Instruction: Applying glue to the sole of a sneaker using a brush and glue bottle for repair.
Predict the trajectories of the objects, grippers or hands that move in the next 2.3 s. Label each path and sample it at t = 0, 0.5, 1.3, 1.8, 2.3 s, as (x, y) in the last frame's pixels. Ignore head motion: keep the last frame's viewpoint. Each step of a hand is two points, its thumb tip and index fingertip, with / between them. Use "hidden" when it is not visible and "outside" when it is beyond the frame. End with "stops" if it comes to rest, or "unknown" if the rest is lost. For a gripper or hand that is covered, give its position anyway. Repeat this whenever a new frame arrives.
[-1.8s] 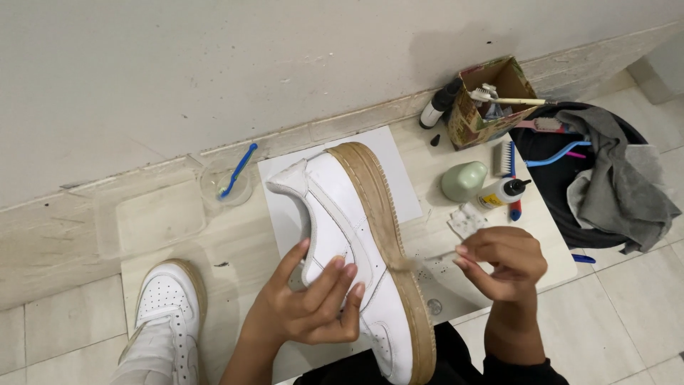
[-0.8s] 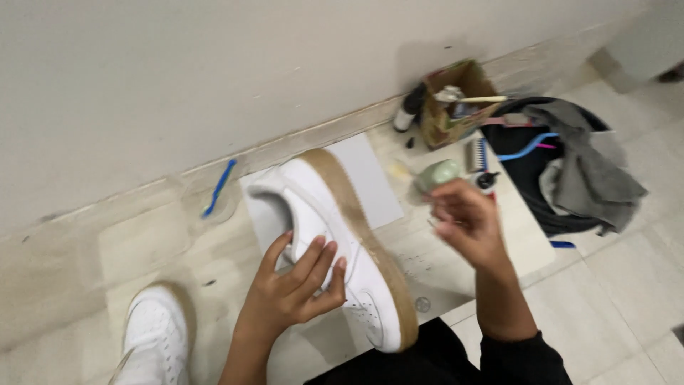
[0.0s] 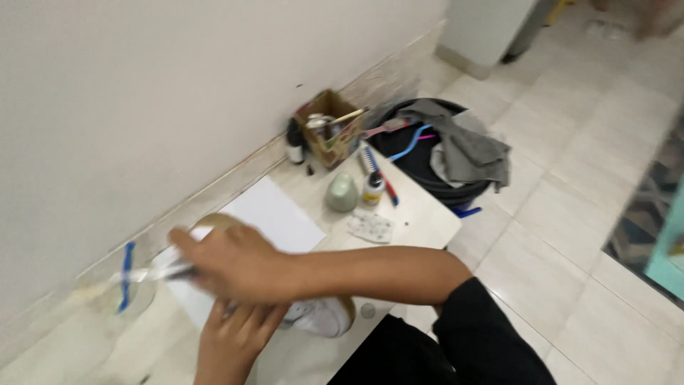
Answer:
white sneaker with tan sole: (286, 304) (316, 277) (271, 240) (210, 229) (193, 231)
clear-handled toothbrush: (155, 274) (227, 214) (208, 189) (161, 237) (121, 234)
left hand: (270, 301)/(288, 296) (308, 266)/(314, 275) (273, 285)/(270, 268) (275, 265)/(240, 250) (230, 254)/(229, 267)
right hand: (190, 278)/(188, 245) (276, 211)/(271, 210) (263, 190)/(274, 181) (233, 220)/(234, 227) (179, 240)/(193, 220)

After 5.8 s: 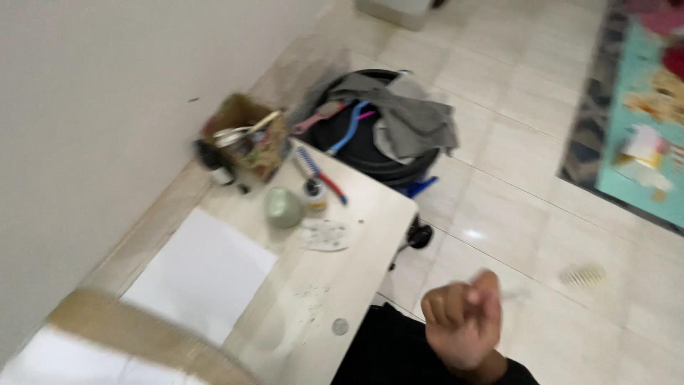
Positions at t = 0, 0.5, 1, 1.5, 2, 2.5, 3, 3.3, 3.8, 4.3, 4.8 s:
white sneaker with tan sole: hidden (164, 341) (195, 324) (219, 327) (224, 329) (223, 335) (220, 336) (221, 337) (218, 340) (218, 341) (218, 335)
clear-handled toothbrush: (515, 293) (392, 165) (333, 165) (330, 186) (300, 246) (260, 263) (244, 265) (242, 263) (224, 245) (218, 218) (340, 128)
white glue bottle with yellow label and black nozzle: (314, 196) (314, 196) (311, 190) (303, 194) (267, 211) (229, 215) (212, 216) (210, 214) (195, 197) (189, 178) (307, 150)
right hand: (487, 294)/(470, 303) (345, 186)/(357, 166) (304, 205)/(319, 169) (298, 202)/(303, 176) (271, 208)/(253, 218) (240, 211)/(215, 224) (229, 215)/(201, 228) (226, 211)/(199, 226) (199, 199)/(182, 210) (190, 181)/(177, 187) (300, 165)/(314, 137)

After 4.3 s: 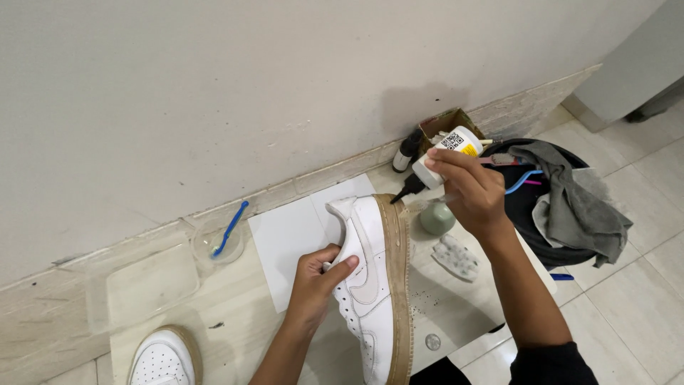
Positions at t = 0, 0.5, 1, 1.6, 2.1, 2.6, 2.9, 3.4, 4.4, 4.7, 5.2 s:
clear-handled toothbrush: (440, 200) (544, 186) (509, 208) (445, 251) (433, 255) (432, 251) (428, 263) (425, 250) (417, 245) (418, 268) (419, 243)
white glue bottle with yellow label and black nozzle: (441, 160) (499, 187) (472, 217) stops
left hand: (356, 257)/(330, 278) (349, 255)/(351, 263) (358, 255)/(352, 272) (359, 257)/(334, 276) (355, 256)/(326, 275) (350, 255)/(322, 276) (343, 252)/(337, 269) (344, 253)/(339, 267) (344, 254)/(317, 275) (344, 254)/(330, 273) (347, 259)/(315, 277)
right hand: (437, 162)/(432, 162) (484, 195)/(510, 180) (459, 223)/(483, 212) (459, 258)/(457, 260) (449, 259)/(450, 269) (444, 255)/(447, 264) (440, 265)/(444, 276) (434, 255)/(439, 263) (425, 249)/(431, 256) (428, 271)/(433, 276) (430, 245)/(434, 256)

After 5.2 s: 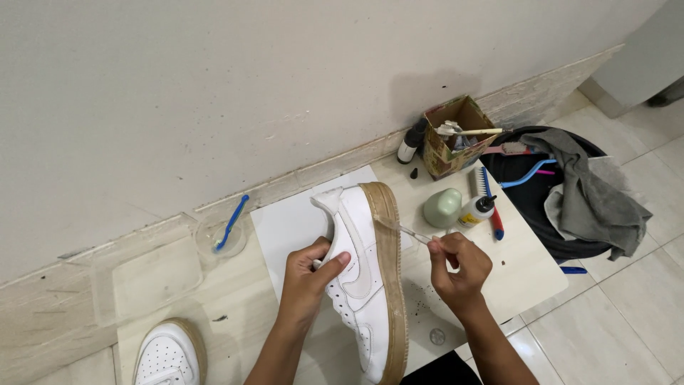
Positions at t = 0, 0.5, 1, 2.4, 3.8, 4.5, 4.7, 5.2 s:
white sneaker with tan sole: (367, 280) (361, 277) (365, 280) (362, 276) (364, 262) (361, 249) (357, 251) (370, 249)
clear-handled toothbrush: (422, 238) (422, 264) (426, 244) (429, 250) (448, 233) (445, 255) (440, 260) (448, 248)
left hand: (347, 255)/(314, 273) (341, 251)/(321, 273) (346, 255)/(320, 276) (343, 254)/(331, 274) (366, 294)/(346, 308) (372, 295)/(351, 312) (370, 295)/(346, 315) (382, 298)/(358, 314)
right hand: (433, 240)/(438, 251) (431, 266)/(435, 273) (437, 247)/(442, 257) (442, 255)/(447, 269) (464, 242)/(469, 255) (455, 263)/(459, 273) (453, 271)/(455, 282) (455, 253)/(460, 261)

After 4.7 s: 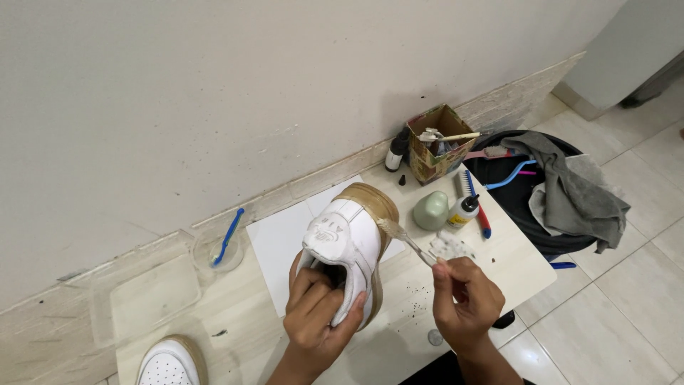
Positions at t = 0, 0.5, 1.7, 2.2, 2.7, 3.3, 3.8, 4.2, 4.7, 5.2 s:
white sneaker with tan sole: (346, 250) (358, 249) (349, 262) (351, 271) (342, 267) (346, 270) (352, 281) stops
clear-handled toothbrush: (425, 256) (431, 243) (437, 248) (428, 243) (436, 229) (437, 225) (417, 242) (413, 276) (415, 253) (412, 247)
left hand: (360, 291)/(338, 312) (371, 293)/(351, 311) (347, 287)/(330, 307) (347, 287)/(329, 309) (336, 278)/(319, 303) (339, 277)/(322, 302) (339, 279)/(321, 302) (331, 278)/(312, 303) (338, 280)/(317, 307) (340, 279)/(321, 305)
right hand: (438, 265)/(441, 275) (438, 247)/(444, 255) (444, 271)/(449, 260) (438, 264)/(436, 256) (438, 231)/(431, 227) (444, 242)/(426, 220) (428, 254)/(425, 240) (427, 279)/(422, 271) (429, 264)/(425, 251) (426, 258)/(423, 245)

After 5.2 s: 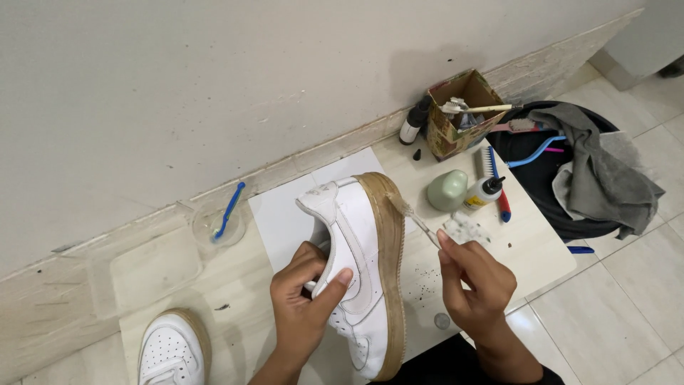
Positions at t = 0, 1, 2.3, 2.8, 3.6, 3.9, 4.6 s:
white sneaker with tan sole: (361, 272) (360, 273) (352, 277) (344, 272) (346, 272) (346, 271) (352, 274)
clear-handled toothbrush: (431, 235) (414, 240) (432, 254) (457, 321) (427, 257) (425, 242) (441, 216)
left hand: (350, 269)/(328, 296) (354, 273)/(331, 301) (331, 267)/(317, 293) (321, 259)/(307, 285) (323, 264)/(303, 288) (322, 262)/(303, 285) (333, 261)/(313, 286)
right hand: (445, 248)/(444, 234) (428, 254)/(427, 240) (443, 264)/(444, 254) (460, 315)/(461, 308) (436, 249)/(447, 253) (433, 234)/(439, 237) (450, 221)/(453, 212)

